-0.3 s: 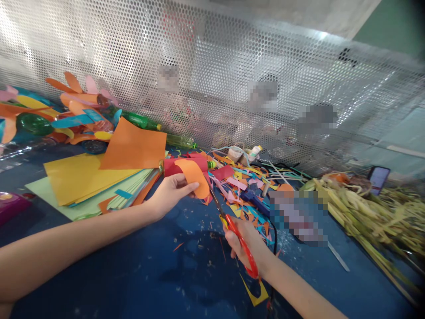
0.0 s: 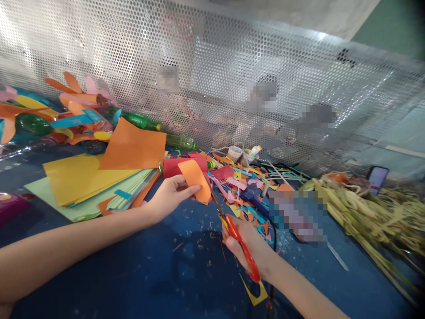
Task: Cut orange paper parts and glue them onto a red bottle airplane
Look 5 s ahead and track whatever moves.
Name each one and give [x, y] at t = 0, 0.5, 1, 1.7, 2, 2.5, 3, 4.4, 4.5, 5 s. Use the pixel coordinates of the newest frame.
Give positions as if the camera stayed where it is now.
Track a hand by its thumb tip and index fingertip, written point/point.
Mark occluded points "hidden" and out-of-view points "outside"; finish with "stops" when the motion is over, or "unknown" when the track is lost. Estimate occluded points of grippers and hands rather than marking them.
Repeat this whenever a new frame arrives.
orange paper strip with rounded ends: [196, 178] [196, 176] [195, 178] [197, 178] [197, 180] [199, 189] [200, 189] [200, 192] [200, 192] [200, 196]
scissors with red and yellow handles: [230, 226] [231, 226] [230, 227] [229, 221] [230, 225] [231, 229] [231, 228] [236, 216] stops
left hand: [200, 187]/[202, 185] [204, 192]/[200, 176] [206, 194]/[199, 179] [204, 191]/[198, 172] [206, 196]/[200, 179] [211, 207]/[203, 190] [210, 206]/[202, 190] [211, 215]/[207, 195] [211, 216]/[206, 199] [198, 193]/[204, 193]
right hand: [223, 237]/[230, 240] [225, 238]/[230, 240] [225, 236]/[229, 239] [219, 223]/[228, 234] [222, 231]/[227, 239] [225, 239]/[226, 242] [223, 240]/[228, 239] [224, 215]/[229, 229] [218, 219]/[225, 223] [217, 222]/[224, 221]

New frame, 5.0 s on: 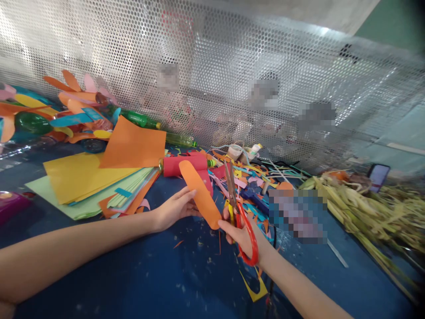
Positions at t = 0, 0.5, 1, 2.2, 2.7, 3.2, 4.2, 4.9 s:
orange paper strip with rounded ends: [201, 194] [204, 202] [197, 244] [213, 211] [211, 206] [212, 208] [210, 209] [212, 215]
scissors with red and yellow handles: [236, 211] [259, 197] [248, 200] [237, 229] [236, 227] [234, 224] [232, 222] [234, 221]
left hand: [198, 191]/[204, 191] [196, 200]/[211, 201] [211, 232]/[212, 234] [206, 192]/[204, 191] [206, 192]/[204, 191] [206, 192]/[203, 192] [204, 192]/[199, 193] [208, 197]/[206, 195]
right hand: [217, 220]/[224, 219] [240, 200]/[243, 201] [229, 205]/[230, 204] [226, 226]/[231, 240] [227, 225]/[232, 243] [222, 225]/[229, 239] [218, 222]/[230, 236] [224, 224]/[236, 239]

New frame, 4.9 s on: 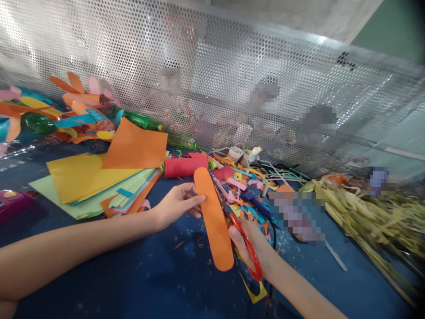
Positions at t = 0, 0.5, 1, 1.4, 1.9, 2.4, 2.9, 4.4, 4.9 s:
orange paper strip with rounded ends: [212, 215] [212, 222] [203, 220] [202, 222] [211, 207] [214, 207] [215, 211] [216, 207] [216, 207]
scissors with red and yellow handles: [234, 222] [233, 209] [232, 201] [227, 204] [231, 203] stops
left hand: [209, 198]/[206, 196] [207, 201]/[204, 205] [204, 198]/[202, 203] [204, 198]/[202, 204] [208, 204]/[208, 208] [211, 225]/[214, 219] stops

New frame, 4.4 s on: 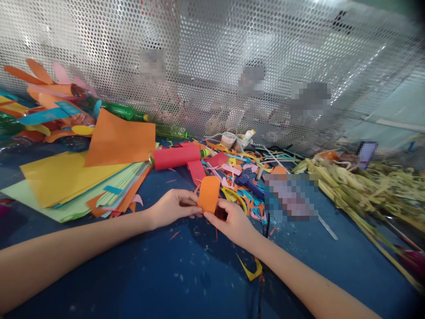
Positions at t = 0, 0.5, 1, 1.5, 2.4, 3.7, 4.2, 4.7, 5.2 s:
left hand: [202, 212]/[204, 208] [202, 211]/[204, 208] [202, 215]/[203, 210] [202, 208]/[203, 204] [199, 206]/[202, 203] [201, 214]/[206, 205] [202, 210]/[204, 208] [200, 202]/[202, 209] [198, 191]/[200, 205]
right hand: [206, 213]/[204, 211] [206, 213]/[205, 213] [206, 212]/[208, 214] [209, 206]/[213, 215] [208, 207]/[213, 213] [211, 204]/[214, 200] [211, 204]/[214, 193] [211, 205]/[213, 202] [210, 207]/[212, 207]

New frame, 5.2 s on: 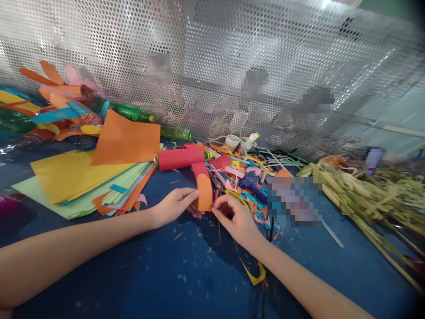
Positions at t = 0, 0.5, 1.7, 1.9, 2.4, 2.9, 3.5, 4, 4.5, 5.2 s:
orange paper strip with rounded ends: [205, 194] [209, 193] [207, 209] [208, 211] [206, 210] [200, 188] [201, 194] [206, 209] stops
left hand: [203, 192]/[205, 206] [206, 199]/[206, 208] [205, 198]/[207, 197] [204, 197]/[207, 196] [205, 207]/[207, 198] [197, 189]/[197, 184] [201, 193]/[203, 189] [206, 205]/[207, 206] [204, 205]/[208, 195] [206, 206]/[207, 199]
right hand: [215, 209]/[216, 209] [216, 207]/[217, 197] [219, 204]/[211, 205] [215, 209]/[211, 209] [218, 207]/[210, 200] [214, 211]/[217, 191] [221, 205]/[216, 195] [216, 212]/[210, 202] [218, 207]/[212, 201] [216, 206]/[217, 197]

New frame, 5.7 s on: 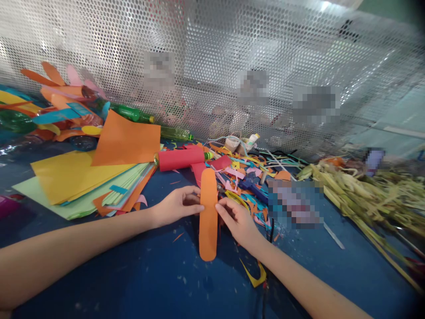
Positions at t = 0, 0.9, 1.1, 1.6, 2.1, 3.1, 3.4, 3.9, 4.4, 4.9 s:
orange paper strip with rounded ends: [209, 213] [207, 211] [206, 209] [206, 193] [206, 195] [203, 196] [204, 198] [207, 194] [211, 193] [204, 221]
left hand: [206, 209]/[207, 200] [205, 207]/[206, 203] [205, 206]/[206, 203] [206, 210]/[209, 208] [208, 221]/[210, 214] [206, 217]/[211, 212] [206, 218]/[212, 212] [207, 216]/[209, 209] [204, 195]/[201, 209] [199, 196]/[199, 184]
right hand: [217, 205]/[215, 213] [218, 206]/[215, 208] [217, 210]/[217, 200] [216, 208]/[215, 206] [215, 207]/[218, 208] [212, 212]/[212, 216] [211, 214]/[213, 220] [212, 212]/[213, 215] [215, 208]/[214, 208] [221, 211]/[214, 213]

